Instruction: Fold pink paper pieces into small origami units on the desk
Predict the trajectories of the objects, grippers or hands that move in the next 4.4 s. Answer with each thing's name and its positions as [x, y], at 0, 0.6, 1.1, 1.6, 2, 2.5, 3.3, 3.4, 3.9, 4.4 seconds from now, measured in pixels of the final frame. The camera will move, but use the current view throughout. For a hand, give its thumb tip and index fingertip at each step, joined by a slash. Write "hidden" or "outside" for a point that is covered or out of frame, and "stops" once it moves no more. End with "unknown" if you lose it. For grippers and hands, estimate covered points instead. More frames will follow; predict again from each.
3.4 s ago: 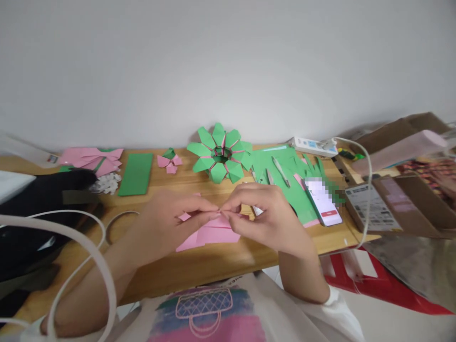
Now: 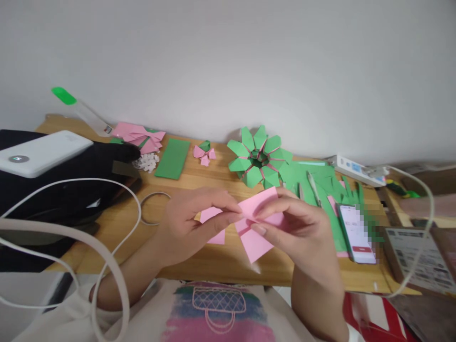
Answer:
folded pink paper piece: [259, 222] [264, 220] [269, 225] [270, 224] [268, 220] [271, 223] [272, 227] [270, 226] [269, 222] [253, 217]
left hand: [241, 211]/[245, 219] [252, 209]/[247, 202] [266, 216]/[272, 211] [267, 214]/[274, 211] [262, 209]/[272, 209] [265, 213]/[272, 210] [262, 209]/[268, 206] [261, 209]/[267, 208] [252, 199]/[263, 205] [255, 199]/[264, 208]
right hand: [251, 223]/[257, 221] [260, 217]/[264, 221] [265, 224]/[271, 226] [265, 221]/[270, 223] [267, 216]/[279, 211] [267, 211]/[273, 214] [274, 208]/[277, 211] [273, 209]/[275, 212] [271, 208]/[274, 208] [256, 208]/[259, 210]

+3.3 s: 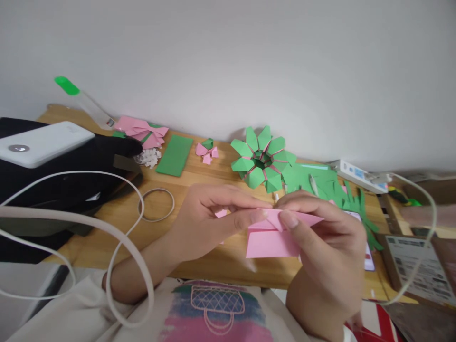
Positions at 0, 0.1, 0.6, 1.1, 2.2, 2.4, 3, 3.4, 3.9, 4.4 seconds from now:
folded pink paper piece: [276, 231] [275, 229] [274, 225] [257, 219] [256, 212] [254, 210] [246, 197] [249, 195] [243, 195] [250, 191]
left hand: [267, 212]/[274, 208] [266, 211]/[273, 210] [257, 200]/[268, 207] [260, 201]/[268, 210] [239, 187]/[246, 196] [238, 184]/[242, 192] [233, 182]/[239, 165] [237, 194]/[245, 194] [231, 184]/[235, 181] [234, 197]/[238, 194]
right hand: [279, 211]/[283, 214] [278, 212]/[281, 215] [276, 210]/[279, 211] [260, 209]/[263, 212] [258, 210]/[264, 222] [260, 211]/[272, 226] [256, 196]/[255, 206] [262, 192]/[262, 200] [260, 201]/[265, 173] [272, 208]/[284, 182]

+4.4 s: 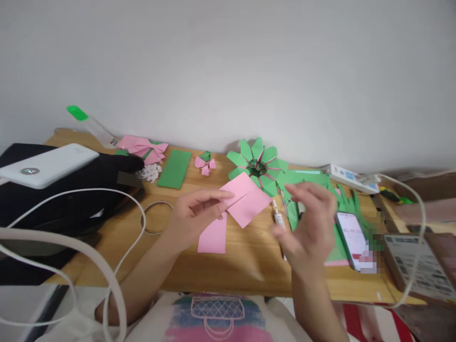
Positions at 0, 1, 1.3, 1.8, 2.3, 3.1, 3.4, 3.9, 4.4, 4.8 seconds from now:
folded pink paper piece: [245, 199] [235, 218] stops
stack of flat pink paper sheets: [213, 232] [213, 232] [213, 232] [213, 232] [213, 232] [213, 232] [213, 232] [213, 232] [212, 210] [211, 214]
left hand: [231, 205]/[234, 202] [219, 247]/[225, 231] [222, 241]/[227, 226] [223, 241]/[227, 227] [223, 241]/[225, 229] [222, 239]/[224, 226] [218, 233]/[223, 226] stops
right hand: [266, 212]/[274, 188] [242, 226]/[240, 228] [241, 223]/[241, 227] [241, 221]/[243, 228] [227, 242]/[228, 228] [220, 248]/[228, 225] [220, 248]/[227, 223] [221, 248]/[227, 222] [220, 248]/[227, 224] [216, 247]/[224, 226]

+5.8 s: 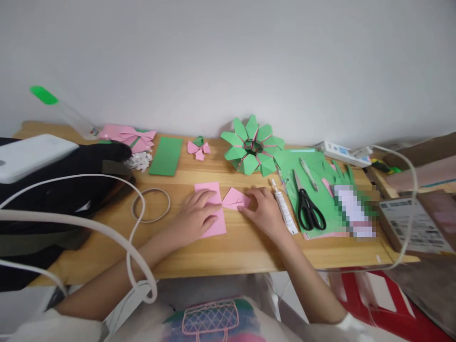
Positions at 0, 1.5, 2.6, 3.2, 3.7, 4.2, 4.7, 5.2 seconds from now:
folded pink paper piece: [236, 199] [247, 258] [243, 239] stops
left hand: [215, 216]/[221, 211] [236, 244]/[234, 230] [229, 250]/[236, 235] [229, 261]/[238, 237] [226, 268]/[240, 239] [225, 271]/[244, 245] [225, 271]/[242, 242] [226, 271]/[241, 242]
right hand: [241, 207]/[245, 196] [251, 269]/[246, 269] [247, 251]/[241, 248] [249, 253]/[243, 244] [248, 242]/[246, 243] [251, 240]/[251, 244] [251, 237]/[254, 244] [254, 241]/[254, 237]

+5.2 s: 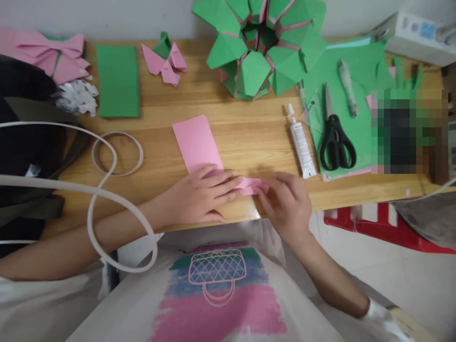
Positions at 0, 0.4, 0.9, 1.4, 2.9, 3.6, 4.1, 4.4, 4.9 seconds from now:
left hand: [228, 221]/[243, 191] [229, 220]/[242, 191] [225, 223]/[243, 196] [222, 222]/[238, 196] [229, 227]/[237, 194] [227, 228]/[234, 194] [237, 219]/[236, 197] [236, 217]/[235, 196] [233, 217]/[231, 196]
right hand: [259, 190]/[259, 185] [239, 221]/[245, 190] [238, 220]/[246, 189] [236, 221]/[240, 191] [235, 221]/[243, 189] [235, 221]/[244, 190] [236, 221]/[241, 190] [233, 223]/[240, 192] [232, 223]/[237, 193]

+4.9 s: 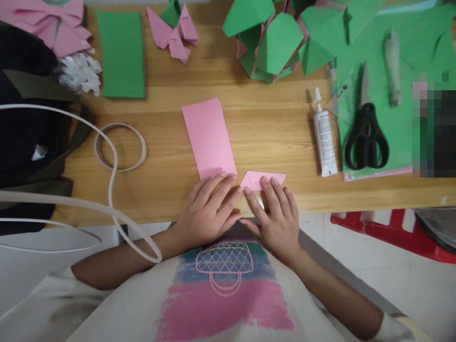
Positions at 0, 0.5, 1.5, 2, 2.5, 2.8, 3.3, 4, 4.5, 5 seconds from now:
folded pink paper piece: [263, 181] [262, 181] [262, 180] [262, 180] [262, 181] [262, 181] [263, 183] [272, 190] hidden hidden
left hand: [240, 212]/[239, 190] [239, 212]/[240, 194] [239, 210]/[238, 190] [237, 211]/[237, 190] [247, 215]/[243, 190] [244, 213]/[244, 192] [243, 207]/[242, 192] [260, 191]/[256, 194] unknown
right hand: [238, 218]/[247, 188] [237, 218]/[246, 188] [236, 217]/[243, 188] [234, 217]/[242, 188] [240, 221]/[249, 188] [252, 218]/[265, 187] [268, 210]/[277, 189] [276, 196]/[272, 179] unknown

